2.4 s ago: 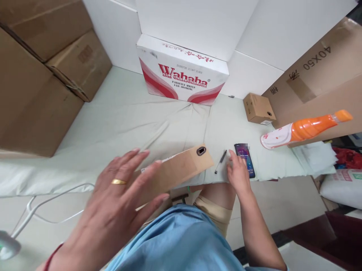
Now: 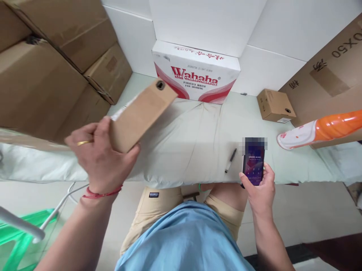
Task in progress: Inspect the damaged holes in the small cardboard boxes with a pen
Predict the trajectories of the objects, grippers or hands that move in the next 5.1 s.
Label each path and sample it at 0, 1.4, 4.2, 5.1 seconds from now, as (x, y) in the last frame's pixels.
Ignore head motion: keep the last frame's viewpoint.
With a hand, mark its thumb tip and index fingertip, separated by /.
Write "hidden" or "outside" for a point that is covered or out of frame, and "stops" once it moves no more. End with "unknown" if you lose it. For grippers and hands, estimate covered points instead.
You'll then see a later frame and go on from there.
long taped cardboard box: (140, 114) (129, 94) stops
flat cardboard box with printed text: (275, 105) (275, 105) (237, 130) (205, 159)
left hand: (136, 144)/(112, 116) (164, 126)/(153, 115) (157, 161)/(159, 163) (183, 184)/(177, 159)
right hand: (240, 172)/(262, 163) (251, 167)/(267, 163) (252, 154)/(251, 126) (222, 170)/(224, 158)

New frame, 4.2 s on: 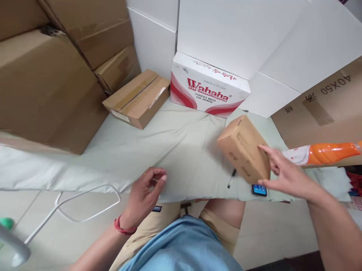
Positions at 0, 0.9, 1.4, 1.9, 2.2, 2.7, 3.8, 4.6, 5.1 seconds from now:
flat cardboard box with printed text: (244, 148) (212, 174) (218, 184) (212, 196) (213, 197) (213, 175) (198, 175) (198, 175) (195, 173)
black and clear pen: (232, 178) (232, 178) (232, 178) (232, 178) (232, 178) (232, 178) (232, 178) (268, 168) (234, 164)
left hand: (166, 174)/(165, 175) (196, 203)/(186, 173) (195, 193)/(188, 166) (173, 197)/(188, 189) (176, 190)/(189, 187) (192, 213)/(191, 176) (162, 189)/(163, 199) (214, 203)/(217, 185) (215, 201)/(218, 184)
right hand: (259, 174)/(258, 147) (231, 189)/(229, 174) (235, 203)/(239, 186) (242, 212)/(258, 190) (257, 214)/(257, 187) (249, 190)/(249, 178) (247, 181)/(241, 177) (256, 158)/(256, 158) (221, 161)/(220, 162)

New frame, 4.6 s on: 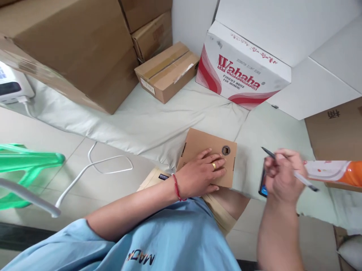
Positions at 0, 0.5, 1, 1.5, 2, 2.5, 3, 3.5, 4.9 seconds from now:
black and clear pen: (290, 169) (248, 156) (246, 155) (246, 157) (249, 158) (251, 158) (251, 157) (248, 157) (244, 162)
black smartphone: (264, 182) (264, 182) (264, 182) (264, 182) (264, 182) (264, 182) (264, 182) (264, 182) (267, 175)
left hand: (218, 188)/(224, 173) (219, 187)/(226, 172) (220, 186)/(225, 172) (219, 186)/(225, 173) (219, 186)/(225, 172) (219, 186)/(225, 172) (220, 187)/(225, 171) (219, 187)/(225, 171) (209, 181)/(220, 163)
right hand: (276, 155)/(277, 156) (235, 150)/(233, 151) (232, 149)/(231, 150) (231, 150)/(230, 153) (236, 153)/(234, 157) (239, 153)/(237, 157) (239, 150)/(237, 153) (235, 147)/(235, 148) (260, 172)/(273, 179)

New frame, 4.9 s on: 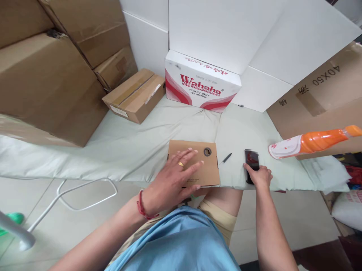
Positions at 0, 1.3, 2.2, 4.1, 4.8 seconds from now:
long taped cardboard box: (135, 95) (135, 95) (135, 95) hidden (176, 126)
flat cardboard box with printed text: (194, 163) (194, 162) (196, 161) (125, 142) (125, 142)
black smartphone: (252, 164) (225, 164) (257, 168) stops
left hand: (197, 184)/(203, 164) (184, 185)/(177, 159) (175, 157)/(174, 155) unknown
right hand: (245, 163)/(258, 166) (217, 167)/(232, 162) (217, 169)/(216, 159) (199, 171)/(200, 180) (210, 169)/(208, 176)

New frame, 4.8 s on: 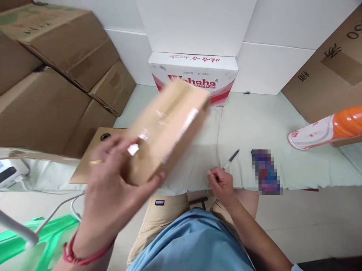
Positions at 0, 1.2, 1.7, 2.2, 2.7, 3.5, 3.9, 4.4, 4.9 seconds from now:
long taped cardboard box: (165, 132) (201, 154) (189, 163) (208, 157) (217, 164) (227, 171) (221, 170) (202, 176) (183, 159)
left hand: (164, 167)/(142, 137) (140, 163)/(163, 151) (155, 162)/(161, 156) (175, 180)/(174, 160) (152, 163)/(174, 167) (175, 181)/(177, 170) (181, 190)/(164, 171) (170, 181)/(158, 166) (165, 178)/(144, 163)
right hand: (212, 172)/(212, 179) (248, 178)/(248, 164) (224, 204)/(229, 179) (272, 181)/(260, 166) (283, 182)/(268, 173) (297, 181)/(275, 172) (270, 187)/(270, 175) (237, 230)/(241, 205) (235, 176)/(231, 161)

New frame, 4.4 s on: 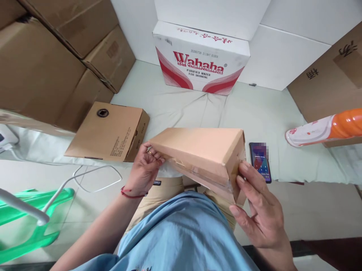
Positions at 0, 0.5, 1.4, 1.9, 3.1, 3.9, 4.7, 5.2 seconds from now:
long taped cardboard box: (201, 160) (182, 143) (189, 135) (198, 167) (188, 151) stops
black and clear pen: (233, 144) (233, 144) (238, 154) (292, 198) (246, 126) (249, 126) (244, 126) (249, 129)
left hand: (169, 162)/(156, 147) (165, 158)/(143, 140) (184, 153)/(192, 122) (202, 171)/(201, 147) (203, 156)/(215, 145) stops
right hand: (230, 208)/(239, 185) (231, 163)/(229, 149) (243, 161)/(243, 157) (283, 187)/(287, 194) (232, 127)/(230, 130) (233, 125)/(232, 128) (227, 129)/(226, 132) (235, 130)/(234, 134)

